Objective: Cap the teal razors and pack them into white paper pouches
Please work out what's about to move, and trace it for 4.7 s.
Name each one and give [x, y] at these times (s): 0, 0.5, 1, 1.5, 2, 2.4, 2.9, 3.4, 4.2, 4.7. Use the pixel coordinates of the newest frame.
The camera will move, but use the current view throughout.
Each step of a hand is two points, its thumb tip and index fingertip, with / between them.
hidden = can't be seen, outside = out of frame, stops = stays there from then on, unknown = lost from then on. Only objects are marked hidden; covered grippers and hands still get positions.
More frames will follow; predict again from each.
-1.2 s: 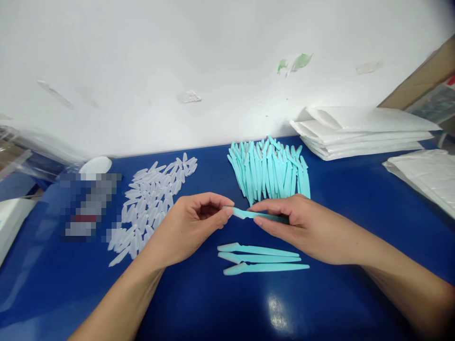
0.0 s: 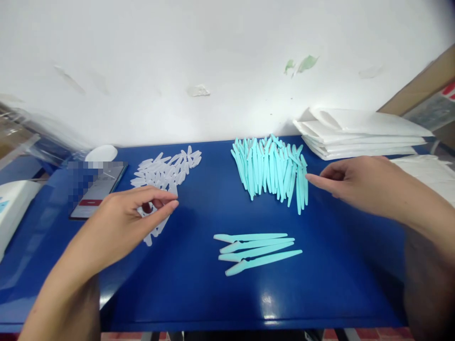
teal razor: [304, 182] [303, 183] [319, 175] [266, 196] [260, 195] [264, 198] [265, 192] [264, 204] [253, 228] [254, 236]
translucent razor cap: hidden hidden [171, 203] [200, 196] [218, 180] [235, 190] [214, 179] [234, 201] [228, 229] [227, 235]
left hand: [178, 207]/[178, 204] [177, 192]/[175, 192] [174, 204]/[168, 206] [206, 202]/[201, 199] [217, 173]/[210, 176] [234, 184]/[225, 192] [210, 182]/[211, 184] [235, 198]/[230, 208] [225, 229]/[232, 232] [228, 239]/[233, 235]
right hand: [302, 178]/[319, 190] [300, 182]/[307, 187] [308, 176]/[321, 182] [263, 207]/[270, 210] [258, 205]/[262, 211] [257, 210]/[260, 215] [262, 206]/[263, 212] [258, 214]/[257, 223] [252, 237]/[252, 240] [264, 244]/[256, 244]

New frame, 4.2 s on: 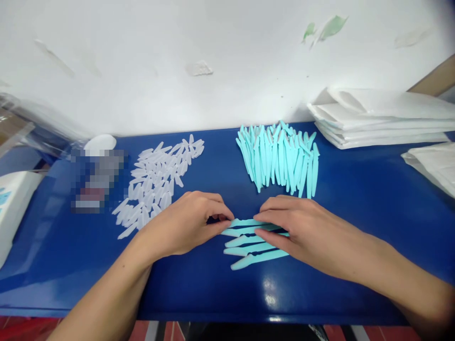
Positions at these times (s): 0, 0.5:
left hand: [231, 222]/[237, 226] [233, 233]/[239, 229]
right hand: [260, 231]/[259, 234] [272, 238]/[262, 238]

